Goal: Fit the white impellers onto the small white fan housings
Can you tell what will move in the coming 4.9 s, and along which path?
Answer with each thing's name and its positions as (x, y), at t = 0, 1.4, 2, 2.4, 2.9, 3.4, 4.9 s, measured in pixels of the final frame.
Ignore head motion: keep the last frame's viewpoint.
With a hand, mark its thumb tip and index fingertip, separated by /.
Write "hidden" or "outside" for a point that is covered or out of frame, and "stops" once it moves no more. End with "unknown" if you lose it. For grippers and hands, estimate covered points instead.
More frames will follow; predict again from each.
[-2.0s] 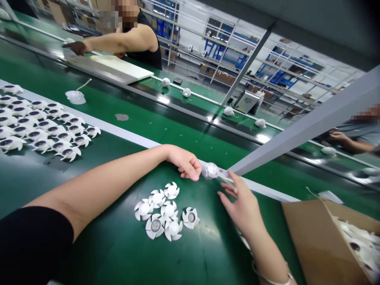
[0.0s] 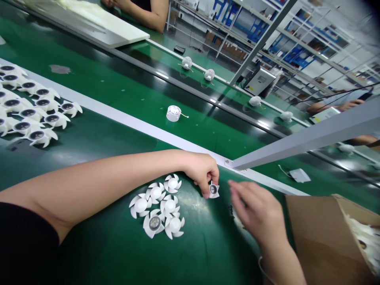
white fan housing with wire: (299, 176) (231, 192) (209, 181) (208, 178) (208, 145) stops
white impeller: (173, 184) (173, 184) (173, 184) (173, 184) (173, 187) hidden (211, 186)
left hand: (207, 200)/(214, 191) (205, 198)/(219, 179) (209, 187)/(208, 180) (208, 183)/(203, 179) (169, 192)/(180, 179) (212, 181)/(217, 187) (206, 199)/(216, 186)
right hand: (235, 193)/(227, 183) (253, 164)/(248, 162) (219, 157)/(216, 156) (215, 156)/(212, 155) (238, 143)/(239, 132) (235, 196)/(233, 201) (223, 190)/(223, 194)

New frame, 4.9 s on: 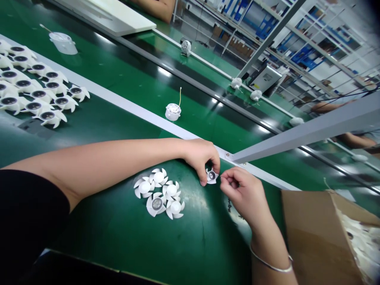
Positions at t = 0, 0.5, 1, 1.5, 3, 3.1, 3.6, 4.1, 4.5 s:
white impeller: (211, 176) (210, 176) (211, 175) (212, 173) (213, 170) (212, 169) (213, 169) (214, 167) (216, 166)
left hand: (205, 186)/(216, 176) (205, 186)/(213, 175) (205, 184)/(216, 175) (206, 183)/(217, 172) (209, 182)/(217, 170) (209, 182)/(217, 170) (210, 183)/(217, 170) (210, 178)/(217, 165) (213, 180)/(220, 166)
right hand: (223, 179)/(222, 182) (213, 177)/(213, 179) (215, 184)/(209, 180) (261, 168)/(256, 167) (254, 166)/(250, 165) (255, 166)/(250, 165) (266, 159)/(267, 159) (285, 154)/(293, 154) (277, 147)/(289, 152)

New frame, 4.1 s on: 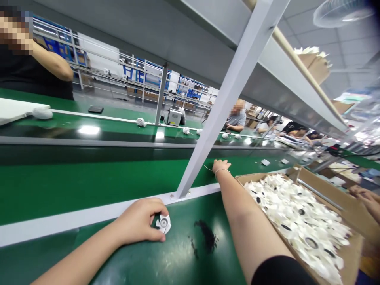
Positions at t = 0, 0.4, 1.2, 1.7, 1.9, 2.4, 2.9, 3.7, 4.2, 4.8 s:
white fan housing with wire: hidden hidden (159, 228) (161, 227) (159, 228) (159, 184) stops
bunch of white impellers: hidden hidden hidden hidden hidden hidden hidden (278, 208) (278, 202) (280, 196)
left hand: (163, 244)/(165, 220) (164, 245)/(167, 220) (163, 218)/(164, 211) (165, 216)/(165, 212) (164, 218)/(160, 214) (130, 181)/(125, 171) (286, 247)/(279, 190) (283, 223)/(275, 186) (279, 216)/(275, 183) (277, 206)/(280, 184)
right hand: (210, 164)/(214, 160) (201, 166)/(209, 164) (161, 237)/(162, 226) (156, 237)/(159, 222) (157, 236)/(158, 223) (153, 207)/(161, 174) (314, 248)/(306, 224) (289, 225)/(287, 199) (285, 217)/(280, 189) (288, 210)/(277, 187)

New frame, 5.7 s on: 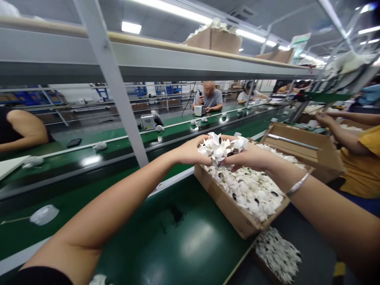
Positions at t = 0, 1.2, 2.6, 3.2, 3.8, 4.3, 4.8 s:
bunch of white impellers: (221, 148) (86, 276) outside stops
left hand: (211, 163)/(215, 139) outside/(79, 247) (117, 222)/(125, 212) (118, 222)/(126, 212) (118, 219)/(124, 213) (112, 230)/(120, 218) (114, 229)/(119, 220)
right hand: (221, 163)/(214, 138) outside/(81, 246) (165, 233)/(163, 204) (165, 231)/(165, 204) (163, 208)/(163, 209) (136, 213)/(135, 215) (118, 221)/(121, 223)

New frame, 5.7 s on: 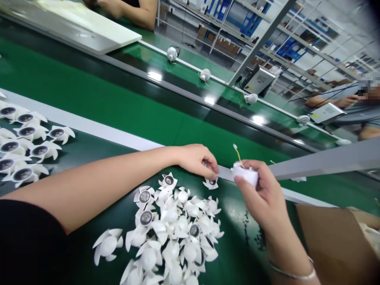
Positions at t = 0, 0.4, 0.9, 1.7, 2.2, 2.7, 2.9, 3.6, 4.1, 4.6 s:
white fan housing with wire: (245, 174) (214, 180) (210, 182) (207, 132) stops
white impeller: hidden hidden hidden (216, 213) hidden hidden hidden (218, 194) stops
left hand: (215, 181)/(217, 175) (222, 169)/(219, 167) (215, 179)/(215, 174) (212, 215)/(221, 213) (212, 202)/(225, 212) (213, 202)/(224, 214) (213, 197)/(224, 200) (219, 176)/(218, 178) (211, 199)/(214, 193) (210, 200)/(216, 192)
right hand: (238, 174)/(241, 167) (218, 190)/(219, 180) (213, 192)/(210, 185) (259, 214)/(255, 214) (252, 207)/(251, 211) (248, 206)/(248, 211) (245, 214)/(246, 220) (227, 196)/(226, 200) (220, 195)/(218, 198) (235, 181)/(228, 177)

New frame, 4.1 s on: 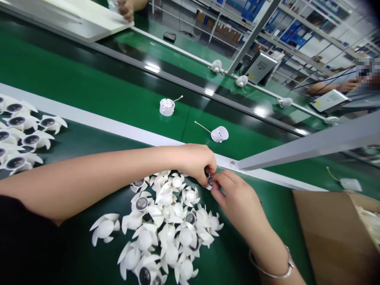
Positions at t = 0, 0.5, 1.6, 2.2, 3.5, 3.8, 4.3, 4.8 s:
white fan housing with wire: (220, 135) (220, 135) (216, 182) (226, 163) (207, 128) stops
white impeller: hidden hidden (185, 169) (185, 165) (207, 180) (208, 184) stops
left hand: (206, 186)/(209, 180) (206, 186)/(212, 179) (220, 180)/(219, 168) (183, 173)/(190, 160) (202, 186)/(211, 178) (201, 189)/(209, 182) (200, 189)/(203, 181) (199, 190)/(207, 182)
right hand: (216, 182)/(213, 185) (230, 167)/(224, 164) (221, 193)/(217, 187) (239, 181)/(237, 165) (240, 194)/(240, 198) (218, 187)/(218, 191) (211, 184)/(208, 185) (210, 190)/(206, 190)

